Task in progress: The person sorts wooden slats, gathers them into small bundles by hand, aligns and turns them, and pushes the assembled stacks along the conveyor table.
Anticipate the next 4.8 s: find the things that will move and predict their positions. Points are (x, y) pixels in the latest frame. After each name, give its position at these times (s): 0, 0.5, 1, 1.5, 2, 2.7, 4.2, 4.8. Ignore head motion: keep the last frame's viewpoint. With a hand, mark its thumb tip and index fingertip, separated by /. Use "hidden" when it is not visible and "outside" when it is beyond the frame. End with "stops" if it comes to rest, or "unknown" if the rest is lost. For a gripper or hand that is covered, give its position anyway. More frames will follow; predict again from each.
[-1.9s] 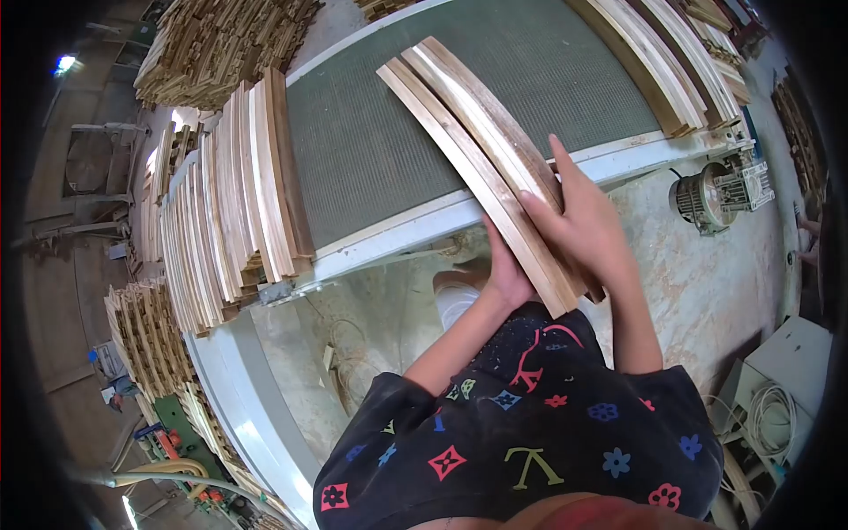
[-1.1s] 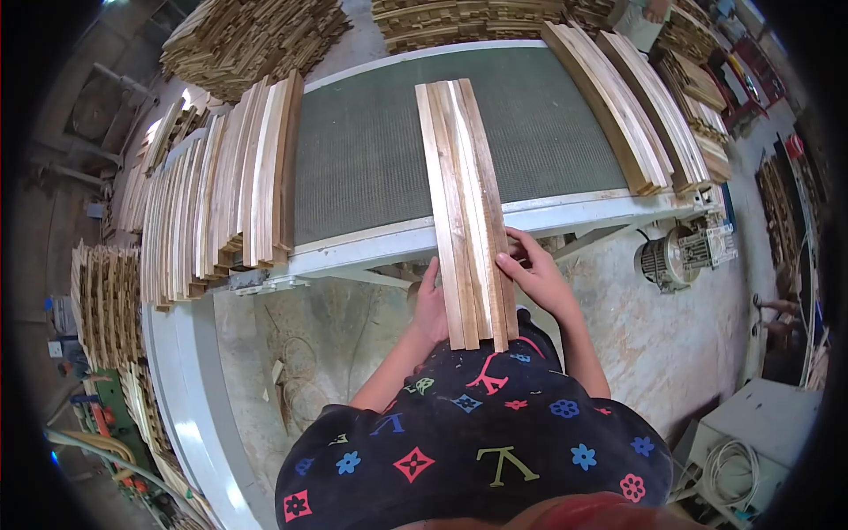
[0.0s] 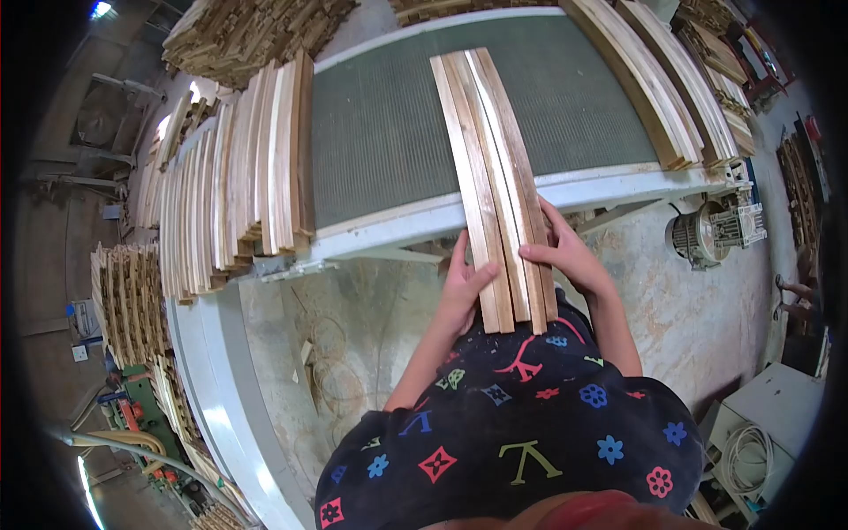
bundle of wooden slats: (494, 183) (492, 190) (490, 187) (353, 166) (276, 161) stops
bundle of wooden slats: (643, 79) (643, 79) (643, 79) (643, 79) (643, 79) (612, 68) (493, 204) (507, 196)
left hand: (493, 260)/(478, 230) (492, 261)/(483, 233) (477, 242)/(524, 237) (406, 269)/(441, 261) (383, 274)/(410, 261) (427, 256)/(449, 243) (452, 205)/(509, 201) (453, 243)/(512, 246)
right hand: (522, 251)/(533, 195) (524, 242)/(535, 196) (493, 221)/(528, 157) (394, 207)/(393, 133) (359, 179)/(373, 143) (617, 74)/(647, 54) (522, 218)/(537, 202) (548, 221)/(542, 209)

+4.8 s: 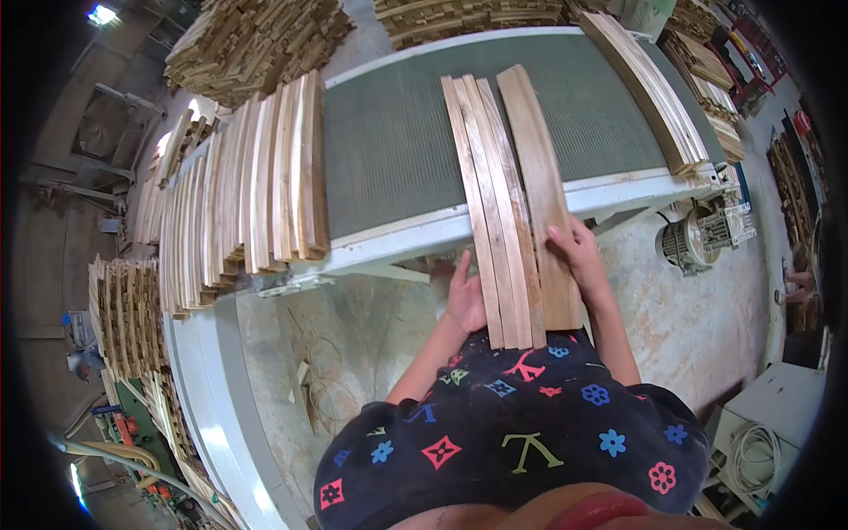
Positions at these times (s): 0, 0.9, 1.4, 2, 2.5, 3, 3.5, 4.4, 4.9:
bundle of wooden slats: (514, 205) (502, 202) (492, 205) (506, 204) (397, 145) (312, 160) stops
bundle of wooden slats: (649, 90) (649, 90) (649, 90) (649, 90) (649, 90) (649, 90) (659, 96) (619, 86) (609, 96)
left hand: (463, 252)/(517, 254) (468, 258)/(514, 245) (465, 270)/(513, 251) (495, 258)/(539, 247) (372, 334)/(407, 285) (378, 322)/(418, 289) (317, 283)/(346, 276) stops
right hand: (550, 227)/(543, 218) (509, 144)/(503, 133) (497, 286)/(465, 256) (495, 183)/(515, 155) (364, 172)/(387, 113) (425, 177)/(429, 144) (661, 158)/(716, 167) (609, 139)/(667, 128) (591, 90)/(623, 68)

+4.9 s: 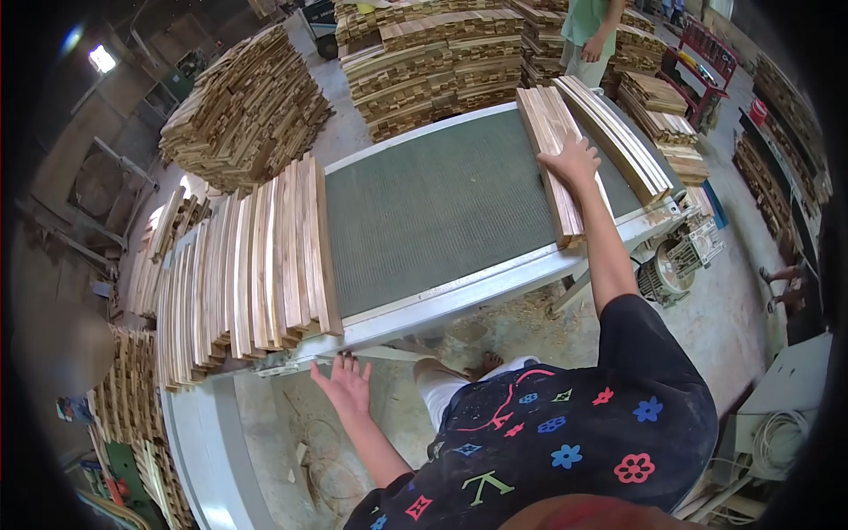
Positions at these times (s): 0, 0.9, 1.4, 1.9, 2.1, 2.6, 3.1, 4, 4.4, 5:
bundle of wooden slats: (562, 162) (466, 271) (465, 273) (455, 280) (455, 276) (461, 270) (452, 274) stops
single wooden slat: hidden hidden hidden (508, 295) (561, 308) (641, 277) (528, 263) (495, 259) (477, 264) hidden
left hand: (310, 365)/(342, 352) (444, 310)/(485, 287) (445, 312)/(504, 289) (439, 314)/(479, 296) (438, 316)/(477, 301) (435, 315)/(473, 299) (432, 316)/(478, 292) (430, 316)/(467, 293) (435, 323)/(473, 303) (437, 336)/(455, 339)
right hand: (545, 160)/(573, 131) (472, 304)/(473, 259) (524, 369)/(510, 347) (524, 385)/(561, 368) (612, 402)/(671, 351) (748, 219)/(729, 200) (521, 268)/(517, 247) (482, 242)/(481, 247) (462, 256)/(469, 248) (441, 324)/(446, 264)

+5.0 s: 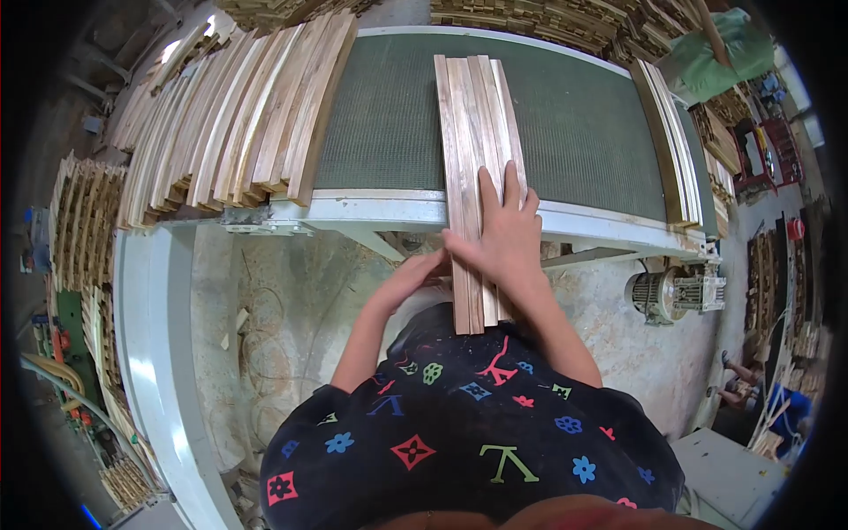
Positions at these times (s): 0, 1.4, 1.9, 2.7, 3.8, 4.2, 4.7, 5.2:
bundle of wooden slats: (482, 188) (310, 49) stops
bundle of wooden slats: (668, 142) (668, 142) (668, 142) (668, 142) (668, 142) (668, 142) (668, 142) (646, 138)
right hand: (455, 237)/(491, 173) (401, 84)/(396, 77) unknown

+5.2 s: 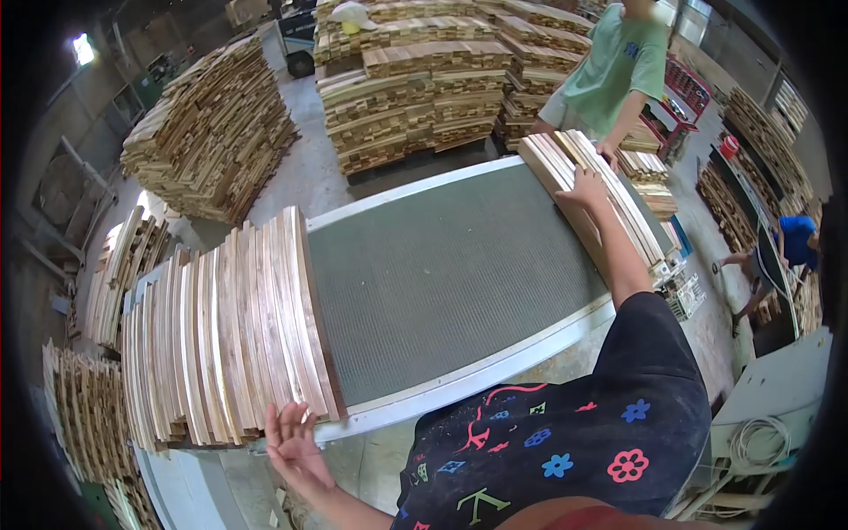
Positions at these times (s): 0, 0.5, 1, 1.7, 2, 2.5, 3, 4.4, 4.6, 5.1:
bundle of wooden slats: (576, 205) (570, 209) (522, 331) (543, 405) (547, 410) (543, 406) (545, 403) (546, 399) (573, 413) (560, 424)
left hand: (265, 447)/(271, 403) (456, 436)/(470, 399) (525, 367)/(569, 369) (515, 430)/(557, 419) (520, 435)/(554, 420) (519, 433)/(553, 420) (510, 438)/(547, 424) (531, 442)/(558, 426) (544, 451)/(576, 435) (542, 463)/(581, 439)
right hand: (560, 196)/(581, 166) (552, 204)/(577, 181) (508, 340)/(539, 296) (561, 415)/(556, 386) (558, 419)/(555, 385) (557, 416)/(553, 382) (561, 405)/(559, 376) (578, 419)/(556, 410) (597, 422)/(572, 414) (583, 428)/(563, 417)

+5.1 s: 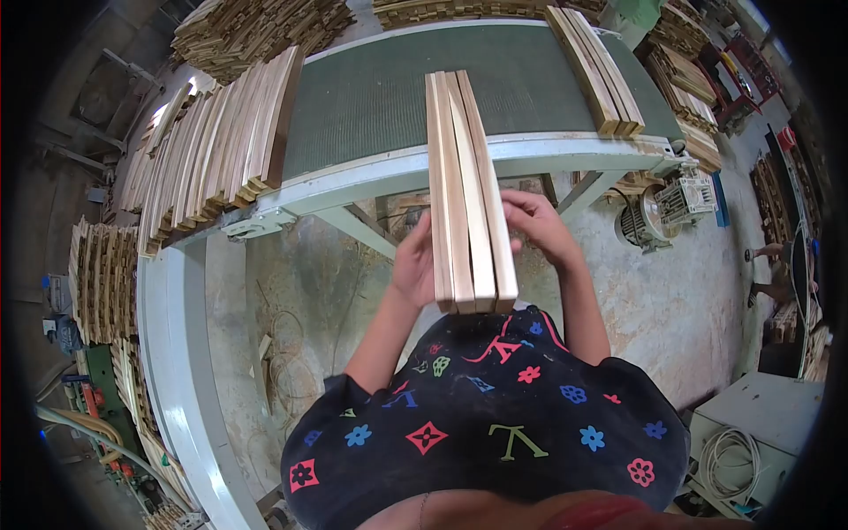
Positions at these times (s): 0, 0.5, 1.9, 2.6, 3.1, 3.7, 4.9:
bundle of wooden slats: (466, 185) (450, 195) (337, 94) (281, 114) stops
bundle of wooden slats: (596, 70) (596, 70) (596, 70) (596, 70) (594, 26) (570, 83) (501, 170)
left hand: (425, 208)/(484, 202) (414, 247)/(458, 243) (336, 292)/(351, 296) (363, 283)/(368, 287) (425, 280)/(426, 288) (472, 221)/(496, 229) (468, 232)/(511, 238)
right hand: (498, 207)/(484, 198) (457, 163)/(411, 158) (301, 95)/(335, 79) (294, 117)/(297, 99) (571, 79)/(600, 58) (564, 139)/(584, 98) (527, 207)/(541, 168)

